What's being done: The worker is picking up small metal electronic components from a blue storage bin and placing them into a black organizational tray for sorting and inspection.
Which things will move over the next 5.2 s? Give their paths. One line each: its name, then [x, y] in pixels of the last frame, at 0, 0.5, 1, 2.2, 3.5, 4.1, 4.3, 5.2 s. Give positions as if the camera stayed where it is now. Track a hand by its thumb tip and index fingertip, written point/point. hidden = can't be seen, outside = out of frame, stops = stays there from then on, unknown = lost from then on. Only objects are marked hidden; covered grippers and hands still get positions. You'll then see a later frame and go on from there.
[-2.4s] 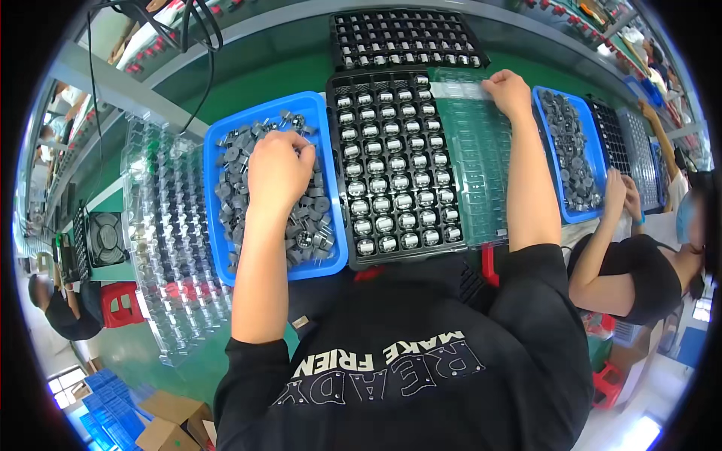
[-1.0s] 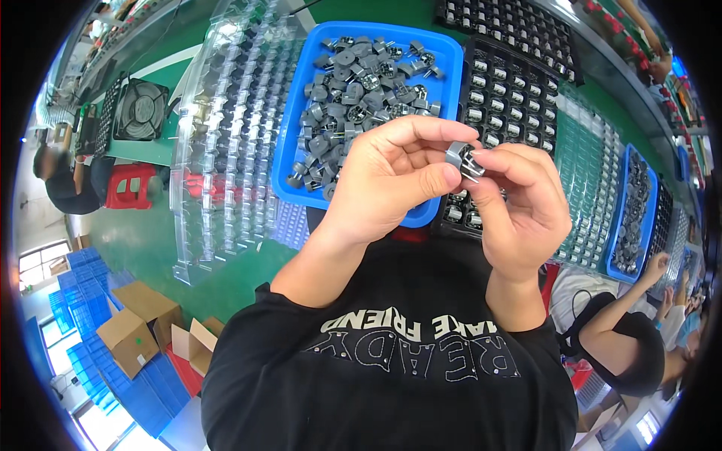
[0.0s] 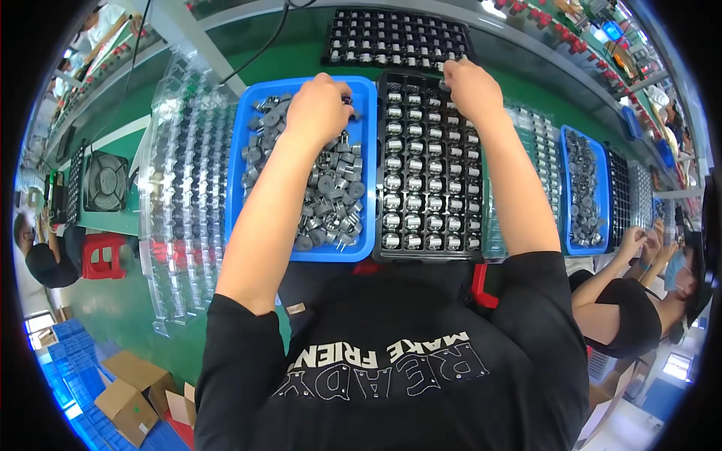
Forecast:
gray round pronged component: [444, 85] [462, 95] [462, 95] hidden hidden hidden hidden hidden
gray round pronged component: [347, 103] [337, 113] hidden [326, 223] [355, 210] hidden hidden hidden
small silver metal component: hidden hidden hidden [343, 229] [365, 211] hidden hidden hidden
left hand: [346, 106]/[345, 94] [335, 119]/[341, 112] [322, 167]/[333, 156] [305, 232]/[335, 199] [366, 229]/[353, 194] [332, 98]/[333, 86] [336, 96]/[331, 91] [304, 177]/[318, 141]
right hand: [452, 78]/[451, 76] [489, 96]/[495, 87] [520, 109]/[524, 110] [341, 239]/[345, 209] [373, 225]/[378, 213] [431, 87]/[429, 83] [511, 93]/[518, 93] [538, 109]/[537, 106]

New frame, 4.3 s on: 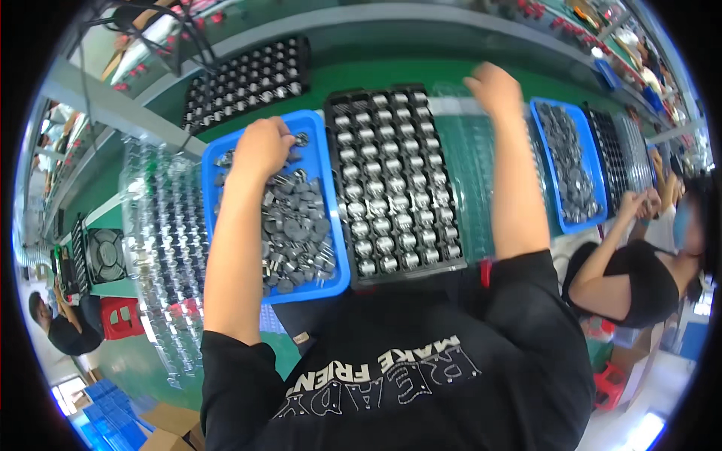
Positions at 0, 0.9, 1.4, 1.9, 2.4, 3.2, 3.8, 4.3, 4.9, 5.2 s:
gray round pronged component: hidden [267, 227] [298, 257] [293, 269] [303, 264] hidden hidden hidden hidden hidden
gray round pronged component: hidden [294, 148] [294, 148] [294, 148] [294, 148] [296, 161] [298, 171] [276, 227] [270, 289] [268, 284]
small silver metal component: hidden hidden hidden hidden hidden hidden hidden hidden [305, 268] [290, 278]
left hand: [292, 137]/[287, 132] [258, 239]/[265, 200] [261, 248]/[309, 238] [274, 257]/[304, 249] [288, 256]/[314, 246] [312, 141]/[305, 132] [318, 176]/[320, 164] [268, 228]/[283, 189] [265, 287]/[263, 255] [272, 286]/[264, 251]
right hand: [469, 83]/[477, 81] [499, 93]/[498, 91] [317, 265]/[311, 246] [307, 280]/[300, 259] [309, 278]/[308, 255] [404, 111]/[402, 94] [519, 208]/[522, 205] [518, 190]/[517, 183] [303, 278]/[303, 244] [288, 299]/[286, 263]

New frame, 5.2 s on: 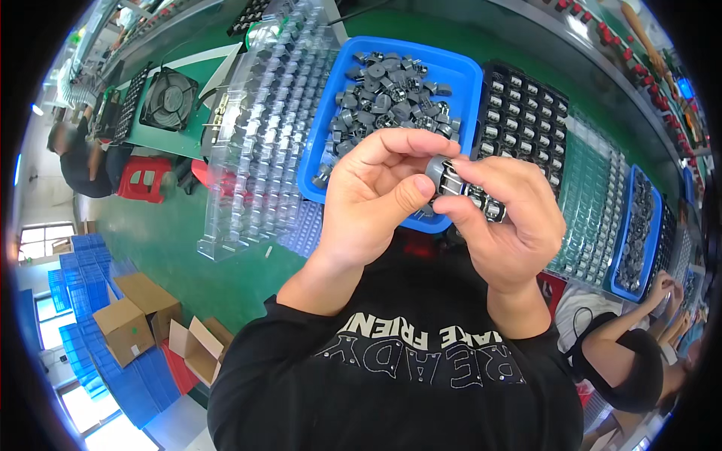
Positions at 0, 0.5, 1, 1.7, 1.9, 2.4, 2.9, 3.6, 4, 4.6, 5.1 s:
black tray filled with components: [521, 135] [521, 135] [521, 135] [520, 164] [524, 162] [524, 143] [552, 87] [504, 46] [508, 48] [504, 73] [504, 73]
gray round pronged component: [439, 175] [431, 188] [508, 102] hidden hidden hidden hidden hidden hidden hidden hidden
small silver metal component: [456, 183] [447, 194] [517, 107] hidden hidden hidden hidden hidden hidden hidden hidden
left hand: [432, 181]/[437, 142] [428, 198]/[433, 152] [443, 231]/[448, 199] [504, 226]/[503, 244] [502, 226]/[504, 245] [509, 224]/[512, 243] [481, 72]/[468, 93] [438, 6]/[418, 7] [491, 51]/[478, 30] [512, 232]/[525, 206] [485, 225]/[525, 218]
right hand: [433, 205]/[465, 164] [431, 207]/[456, 177] [515, 107]/[519, 106] [544, 75]/[538, 71] [545, 76]/[540, 71] [544, 49]/[539, 46] [612, 79]/[608, 76] [560, 77]/[560, 80] [534, 184]/[554, 170] [521, 248]/[541, 250] [467, 323]/[470, 320]

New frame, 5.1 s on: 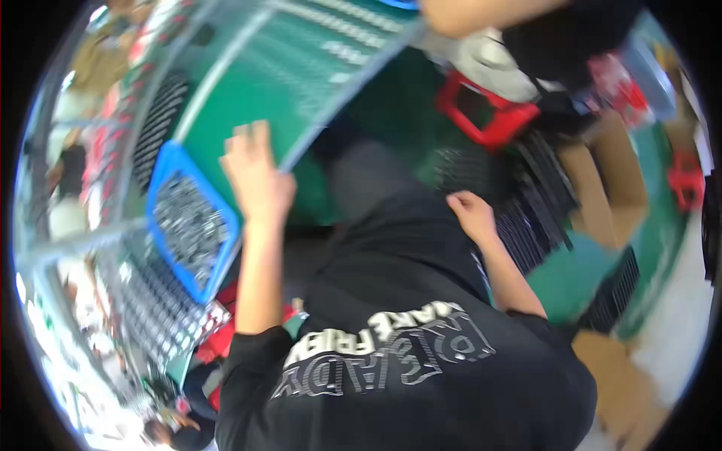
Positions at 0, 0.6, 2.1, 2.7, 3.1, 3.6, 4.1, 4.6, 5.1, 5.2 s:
empty black plastic tray: hidden [483, 215] [464, 243] [478, 288] [477, 292] [536, 222] [278, 239] [169, 321] [176, 355] [173, 366]
empty black plastic tray: hidden hidden hidden hidden hidden [532, 232] [338, 237] [178, 345] [166, 363] [182, 381]
left hand: [272, 167]/[257, 124] [250, 179]/[246, 126] [241, 177]/[249, 125] [235, 179]/[247, 124] [238, 176]/[255, 124] [238, 181]/[243, 128] [347, 269]/[346, 212] [235, 345]/[190, 271] [155, 316]/[132, 324] [142, 316]/[130, 322]
right hand: [447, 204]/[451, 197] [500, 209]/[504, 194] [469, 257]/[474, 254] [507, 289]/[517, 277] [503, 279]/[508, 273] [563, 223]/[563, 207] [339, 259]/[332, 240] [172, 316]/[139, 311] [190, 390]/[157, 361] [194, 399]/[160, 376]

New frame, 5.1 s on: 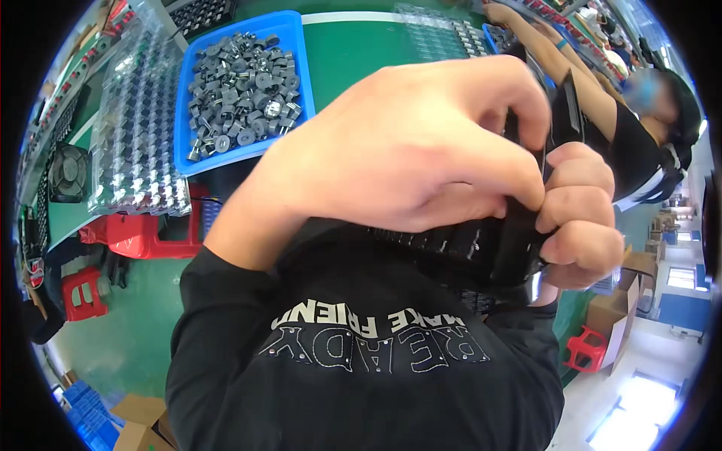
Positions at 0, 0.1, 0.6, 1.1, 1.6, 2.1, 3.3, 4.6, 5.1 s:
empty black plastic tray: [474, 231] [457, 237] [270, 191] [365, 195] [434, 236] [322, 160] [347, 49] stops
empty black plastic tray: [530, 237] [511, 255] [515, 293] [441, 324] [426, 303] hidden hidden hidden hidden
gray round pronged component: hidden hidden hidden hidden hidden hidden hidden [242, 77] [328, 42]
left hand: [495, 194]/[515, 188] [508, 189]/[512, 184] [75, 299]/[77, 270] [335, 158]/[389, 148] [472, 176]/[499, 170] [187, 4]/outside [255, 91]/[256, 69] [239, 66]/[249, 47] [318, 23]/[327, 12]
right hand: [518, 264]/[542, 233] [514, 273]/[537, 242] [576, 318]/[587, 311] [466, 348]/[464, 351] [441, 333]/[451, 349] [486, 219]/[451, 201] [408, 135]/[391, 146] [478, 97]/[477, 88] [357, 23]/[350, 5]

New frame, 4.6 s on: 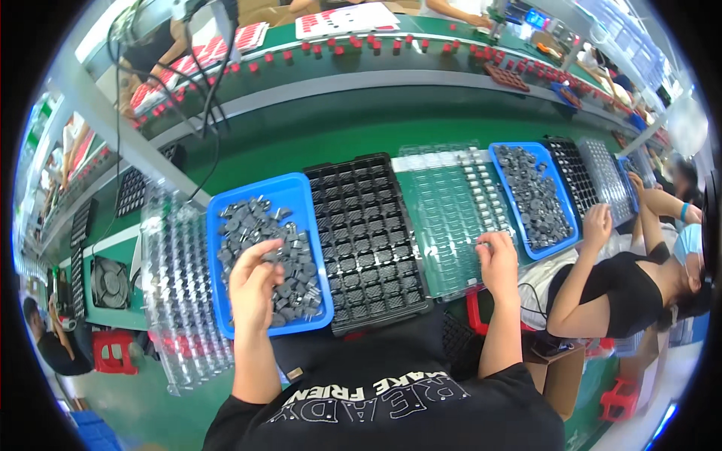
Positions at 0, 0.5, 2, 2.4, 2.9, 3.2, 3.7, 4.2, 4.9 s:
gray round pronged component: [272, 257] [340, 246] [406, 252] stops
small silver metal component: hidden [357, 257] [408, 252] hidden hidden hidden hidden hidden hidden
gray round pronged component: hidden hidden hidden [248, 264] [263, 255] [309, 269] [317, 283] [319, 288] [396, 268]
small silver metal component: hidden hidden hidden hidden hidden [438, 272] [341, 283] [329, 290] [400, 268]
left hand: [269, 265]/[274, 243] [330, 255]/[337, 232] [277, 269]/[270, 255] [257, 268]/[247, 254] [258, 257]/[260, 241] [290, 266]/[306, 253] [315, 293]/[305, 257] [326, 300]/[313, 260] [280, 290]/[268, 266]
right hand: [481, 250]/[480, 241] [362, 264]/[354, 250] [425, 255]/[422, 247] [472, 282]/[478, 269] [486, 275]/[485, 270] [446, 260]/[441, 257] [342, 292]/[342, 270] [328, 302]/[330, 277] [408, 269]/[408, 266]

